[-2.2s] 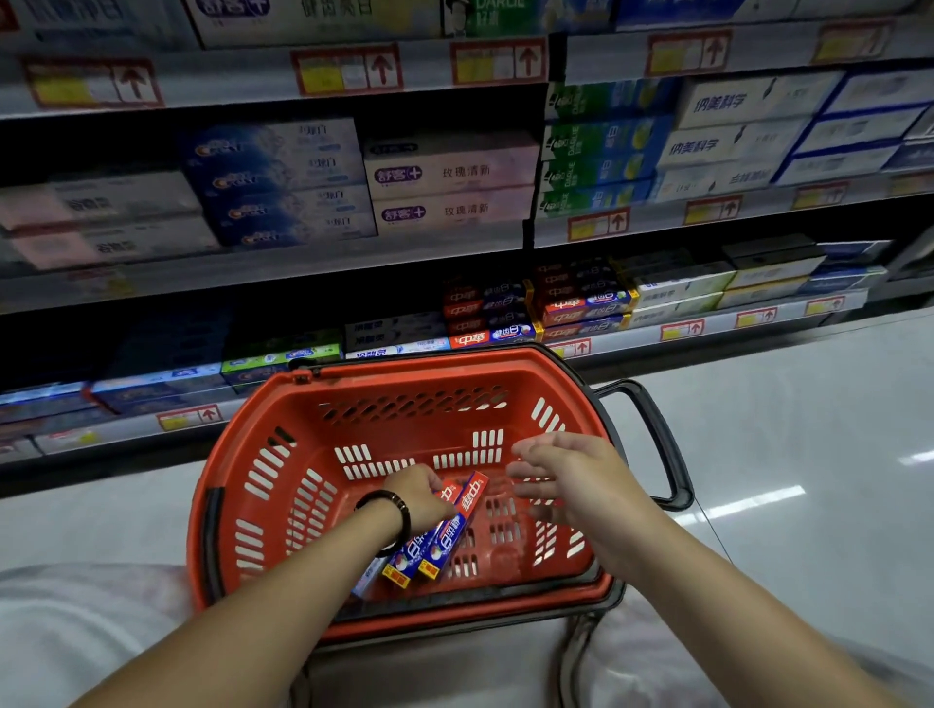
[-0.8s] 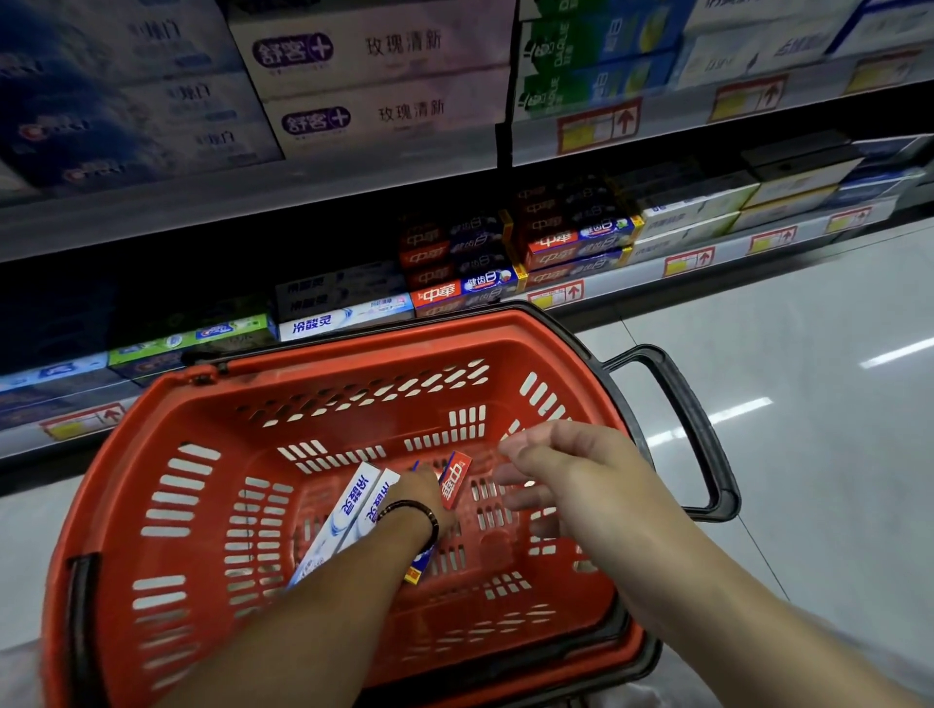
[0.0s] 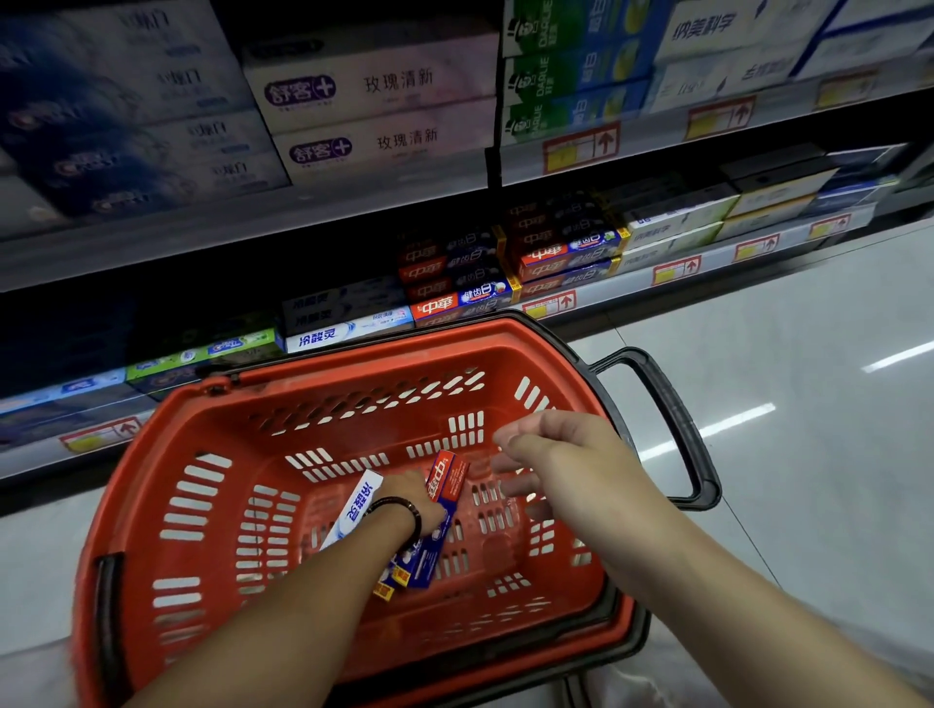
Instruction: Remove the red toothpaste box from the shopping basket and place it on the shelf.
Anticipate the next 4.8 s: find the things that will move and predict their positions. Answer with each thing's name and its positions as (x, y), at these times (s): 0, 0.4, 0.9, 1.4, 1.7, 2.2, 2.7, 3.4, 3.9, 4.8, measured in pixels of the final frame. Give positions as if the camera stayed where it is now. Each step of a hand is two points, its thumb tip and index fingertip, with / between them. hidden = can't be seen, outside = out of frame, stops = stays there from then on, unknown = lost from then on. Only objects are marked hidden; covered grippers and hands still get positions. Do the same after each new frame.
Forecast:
red and blue toothpaste box: (433, 518) (440, 508) (426, 492) (401, 461) (377, 449) (381, 405) (382, 400) (380, 396) (362, 371) (396, 354)
left hand: (443, 516)/(431, 500) (439, 500)/(421, 492) (416, 482)/(397, 482) (389, 448)/(375, 445) (376, 431)/(368, 430) (376, 397)/(370, 400) (339, 352)/(347, 377) (280, 330)/(292, 306) (260, 314)/(257, 326) (261, 322)/(278, 345)
right hand: (505, 433)/(493, 441) (498, 432)/(489, 443) (484, 438)/(480, 453) (412, 467)/(440, 438) (359, 518)/(413, 441) (375, 494)/(405, 413) (381, 464)/(421, 375) (432, 427)/(426, 394) (456, 376)/(452, 382) (542, 329)/(546, 331)

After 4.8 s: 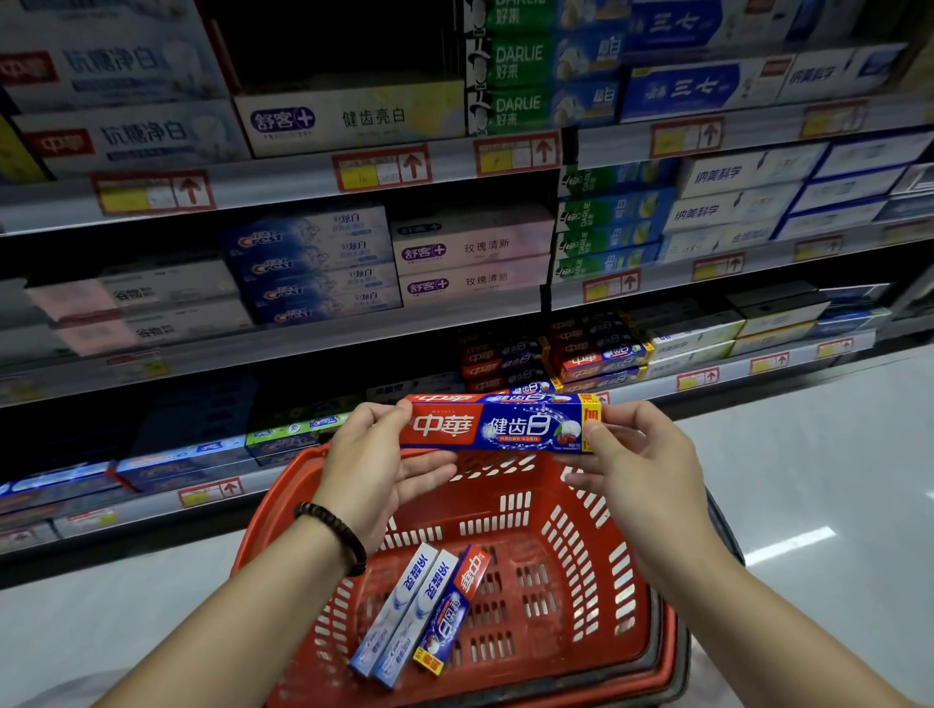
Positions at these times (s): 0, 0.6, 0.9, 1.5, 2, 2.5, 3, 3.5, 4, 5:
red and blue toothpaste box: (499, 423) (520, 415) (528, 407) (539, 359) (529, 352) (519, 350) (515, 361) (512, 371) stops
left hand: (410, 399)/(415, 415) (426, 405)/(427, 415) (438, 395)/(439, 404) (469, 382)/(471, 352) (478, 365)/(475, 348) (479, 358)/(479, 349) (477, 367)/(471, 367) (476, 371)/(468, 378) stops
right hand: (594, 412)/(597, 414) (628, 400)/(626, 407) (628, 386)/(635, 396) (616, 337)/(626, 344) (599, 334)/(596, 336) (578, 337)/(576, 334) (563, 346)/(563, 343) (553, 358)/(558, 356) (544, 366)/(551, 362) (550, 376)/(547, 366)

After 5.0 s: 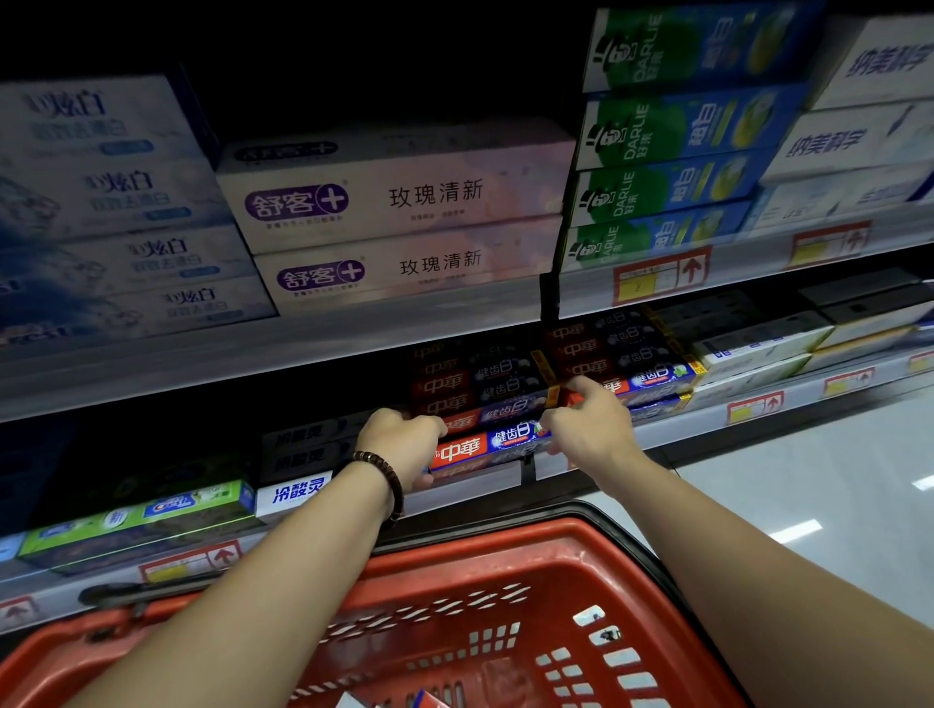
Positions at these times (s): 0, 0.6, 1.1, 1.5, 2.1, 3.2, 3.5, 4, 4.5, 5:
left hand: (441, 420)/(423, 422) (443, 417)/(423, 420) (436, 416)/(424, 424) (434, 410)/(424, 418) (430, 418)/(439, 425) (246, 699)/(260, 689) outside outside outside outside
right hand: (551, 418)/(548, 403) (555, 419)/(556, 386) (559, 414)/(563, 382) (569, 410)/(564, 405) (554, 420)/(557, 431) (602, 696)/outside outside outside outside outside

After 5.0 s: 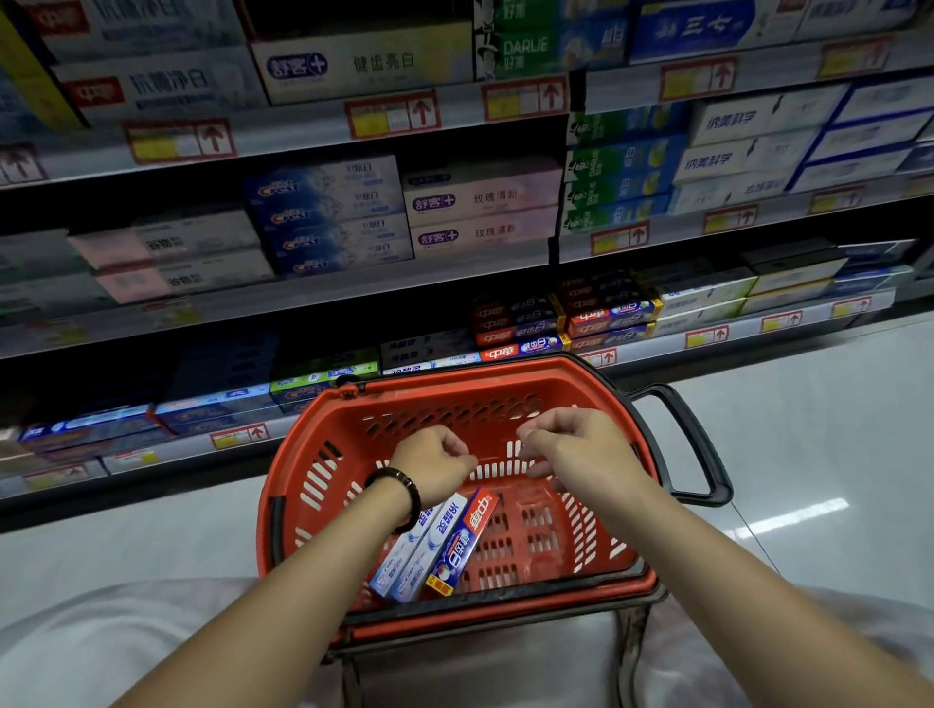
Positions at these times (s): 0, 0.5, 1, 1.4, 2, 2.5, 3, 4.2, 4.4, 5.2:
red and blue toothpaste box: (461, 542) (461, 542) (461, 542) (461, 542) (472, 546) (468, 549) (477, 537) (455, 432) (453, 408) (455, 381)
left hand: (473, 455)/(467, 455) (472, 491)/(468, 490) (485, 503)/(480, 494) (500, 510)/(481, 503) (500, 503)/(480, 487) (504, 495)/(486, 481) (497, 483)/(476, 456) (416, 380)/(400, 388) (405, 366)/(387, 374) (393, 343)/(385, 357)
right hand: (525, 428)/(518, 436) (534, 433)/(526, 441) (536, 444)/(529, 447) (531, 435)/(520, 436) (541, 418)/(532, 422) (549, 410)/(540, 416) (557, 417)/(547, 422) (534, 425)/(536, 430) (527, 409)/(538, 408) (535, 373)/(547, 366)

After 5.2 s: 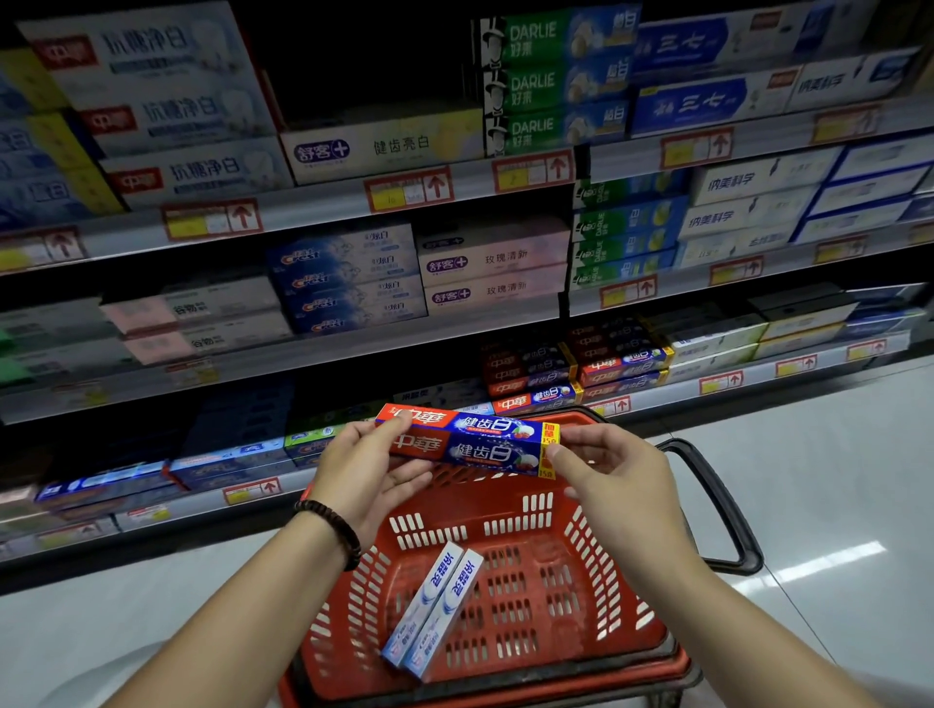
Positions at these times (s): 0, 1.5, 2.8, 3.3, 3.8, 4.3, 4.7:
red and blue toothpaste box: (470, 441) (504, 415) (539, 357) (538, 354) (534, 364) (535, 375) (534, 379)
left hand: (410, 410)/(401, 423) (431, 428)/(439, 402) (490, 386)/(494, 373) (499, 373)/(498, 367) (497, 384)/(497, 381) (502, 391)/(498, 395) (503, 394)/(501, 397)
right hand: (553, 442)/(564, 434) (612, 410)/(605, 416) (601, 360)/(602, 352) (587, 361)/(589, 354) (572, 367)/(577, 360) (576, 380)/(579, 376) (574, 385)/(579, 381)

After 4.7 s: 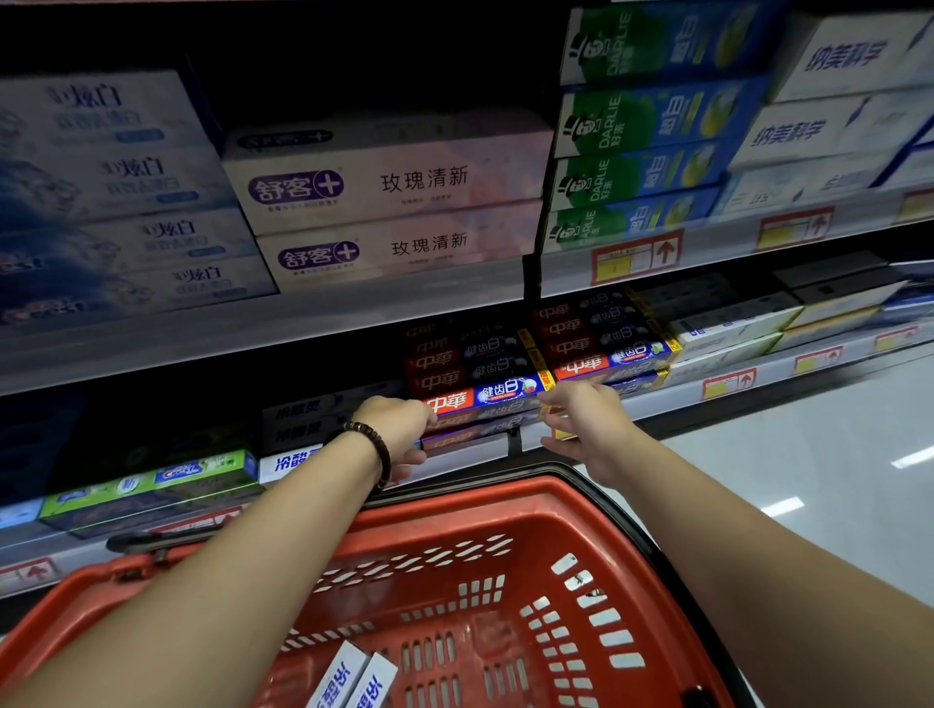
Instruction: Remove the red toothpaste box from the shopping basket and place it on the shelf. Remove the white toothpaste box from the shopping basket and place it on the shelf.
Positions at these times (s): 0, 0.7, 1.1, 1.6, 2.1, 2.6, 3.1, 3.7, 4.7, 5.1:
left hand: (431, 416)/(428, 420) (430, 414)/(425, 422) (431, 414)/(426, 421) (430, 412)/(426, 426) (434, 400)/(429, 412) (418, 396)/(429, 408) (343, 488)/(355, 494) outside outside outside
right hand: (542, 401)/(549, 393) (547, 399)/(555, 391) (544, 408)/(538, 393) (554, 405)/(552, 398) (565, 397)/(558, 396) (578, 415)/(566, 416) (587, 461)/(570, 459) (494, 648)/(472, 683) outside outside

